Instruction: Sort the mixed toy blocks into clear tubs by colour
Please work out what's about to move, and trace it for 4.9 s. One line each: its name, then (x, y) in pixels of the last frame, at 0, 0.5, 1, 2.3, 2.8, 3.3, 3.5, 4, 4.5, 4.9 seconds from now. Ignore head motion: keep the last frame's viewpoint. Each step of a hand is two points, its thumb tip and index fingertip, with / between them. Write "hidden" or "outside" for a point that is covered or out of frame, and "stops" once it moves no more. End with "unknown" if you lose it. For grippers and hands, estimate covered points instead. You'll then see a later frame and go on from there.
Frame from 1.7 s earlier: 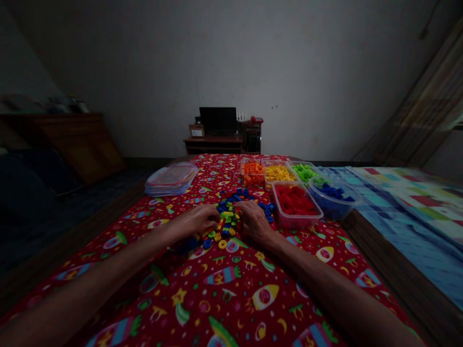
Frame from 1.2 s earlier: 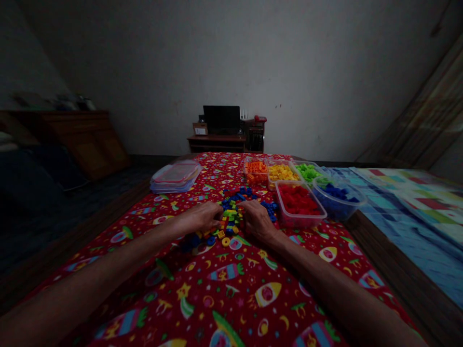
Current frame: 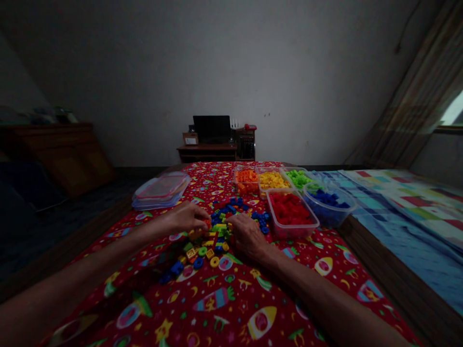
orange toy block: hidden hidden hidden (234, 223) (242, 171) hidden hidden hidden hidden hidden
left hand: (207, 226)/(208, 228) (244, 167)/(239, 172) (228, 231)/(234, 224) (233, 221)/(235, 222) (244, 171)/(240, 174) (218, 198)/(220, 201) (219, 219)/(225, 219) (233, 221)/(236, 223) (231, 207)/(232, 208) (237, 207)/(238, 207)
right hand: (236, 233)/(224, 227) (235, 233)/(224, 225) (244, 225)/(232, 217) (247, 222)/(240, 216) (247, 223)/(240, 215) (247, 222)/(241, 217) stops

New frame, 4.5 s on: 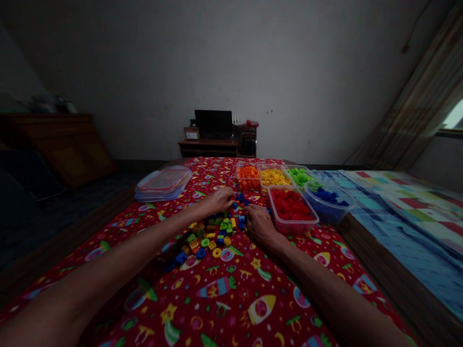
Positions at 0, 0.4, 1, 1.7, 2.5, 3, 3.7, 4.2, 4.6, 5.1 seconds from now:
orange toy block: hidden hidden hidden hidden hidden hidden hidden hidden (232, 211) (233, 182)
left hand: (232, 201)/(234, 202) (239, 202)/(239, 202) (244, 173)/(240, 178) (208, 205)/(210, 207) unknown
right hand: (249, 216)/(243, 215) (249, 216)/(243, 214) (248, 217)/(243, 215) (249, 219)/(244, 216) (223, 237)/(214, 226) (237, 221)/(230, 217) (258, 212)/(258, 215) (253, 209)/(255, 215) (238, 214)/(238, 216) (235, 221)/(230, 219)

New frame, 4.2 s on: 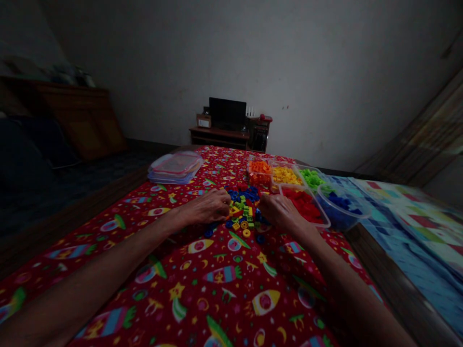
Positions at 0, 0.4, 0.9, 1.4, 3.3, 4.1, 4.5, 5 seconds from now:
orange toy block: hidden (243, 203) (246, 174) (248, 154) hidden hidden hidden hidden
left hand: (230, 218)/(225, 219) (243, 204)/(243, 204) (243, 210)/(245, 206) (250, 160)/(253, 157) (267, 159)/(270, 159) (259, 157)/(260, 155) (217, 187)/(222, 185) (231, 182)/(234, 176)
right hand: (264, 205)/(264, 210) (249, 207)/(249, 209) (244, 213)/(239, 211) (245, 217)/(236, 209) (239, 225)/(233, 222) (241, 224)/(233, 220) stops

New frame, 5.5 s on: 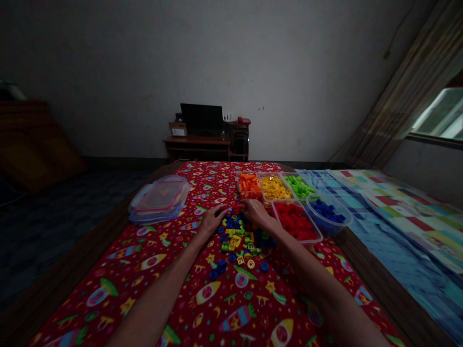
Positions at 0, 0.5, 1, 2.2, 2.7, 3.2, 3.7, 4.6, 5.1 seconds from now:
left hand: (226, 210)/(227, 206) (222, 208)/(224, 201) (223, 208)/(223, 200) (227, 209)/(221, 193) (225, 204)/(230, 200) (234, 207)/(238, 196) (248, 204)/(246, 190) (242, 210)/(247, 208) (247, 207)/(247, 208)
right hand: (244, 209)/(241, 205) (266, 203)/(260, 198) (245, 216)/(241, 216) (232, 214)/(227, 204) (271, 200)/(267, 197) (281, 204)/(277, 199) (256, 211)/(252, 206) (272, 204)/(267, 206) (270, 208)/(265, 212)

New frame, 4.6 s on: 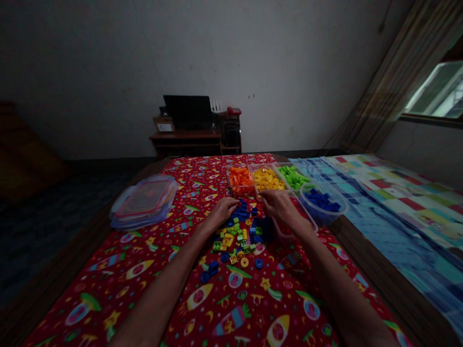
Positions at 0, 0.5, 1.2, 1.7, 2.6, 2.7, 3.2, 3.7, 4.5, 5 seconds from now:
red toy block: hidden hidden hidden hidden hidden hidden (205, 227) (225, 228) hidden hidden
left hand: (235, 206)/(239, 203) (239, 203)/(240, 203) (245, 218)/(245, 217) (220, 250)/(227, 250) (207, 248)/(209, 243) (208, 249)/(211, 244) (207, 232)/(206, 222) (223, 232)/(223, 220) (207, 240)/(206, 222) (235, 259)/(233, 230)
right hand: (263, 199)/(259, 201) (262, 203)/(257, 207) (278, 201)/(272, 201) (278, 196)/(275, 197) (245, 235)/(241, 241) (247, 235)/(241, 240) (240, 232)/(233, 229) (228, 234)/(220, 223) (287, 199)/(283, 194) (280, 194)/(276, 193)

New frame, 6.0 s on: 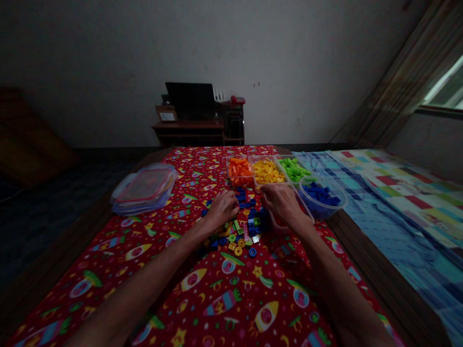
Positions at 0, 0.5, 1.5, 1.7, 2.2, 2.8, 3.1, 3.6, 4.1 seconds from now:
left hand: (239, 207)/(239, 209) (239, 199)/(240, 206) (206, 246)/(216, 243) (195, 244)/(206, 243) (193, 232)/(202, 219) (199, 246)/(198, 247) (202, 252)/(205, 252) (201, 251)/(200, 251) (209, 242)/(215, 241)
right hand: (267, 196)/(262, 195) (251, 199)/(246, 200) (256, 211)/(252, 213) (250, 223)/(243, 221) (244, 220)/(235, 218) (241, 237)/(237, 236) (240, 236)/(239, 238) (237, 244)/(235, 245) (239, 231)/(228, 226)

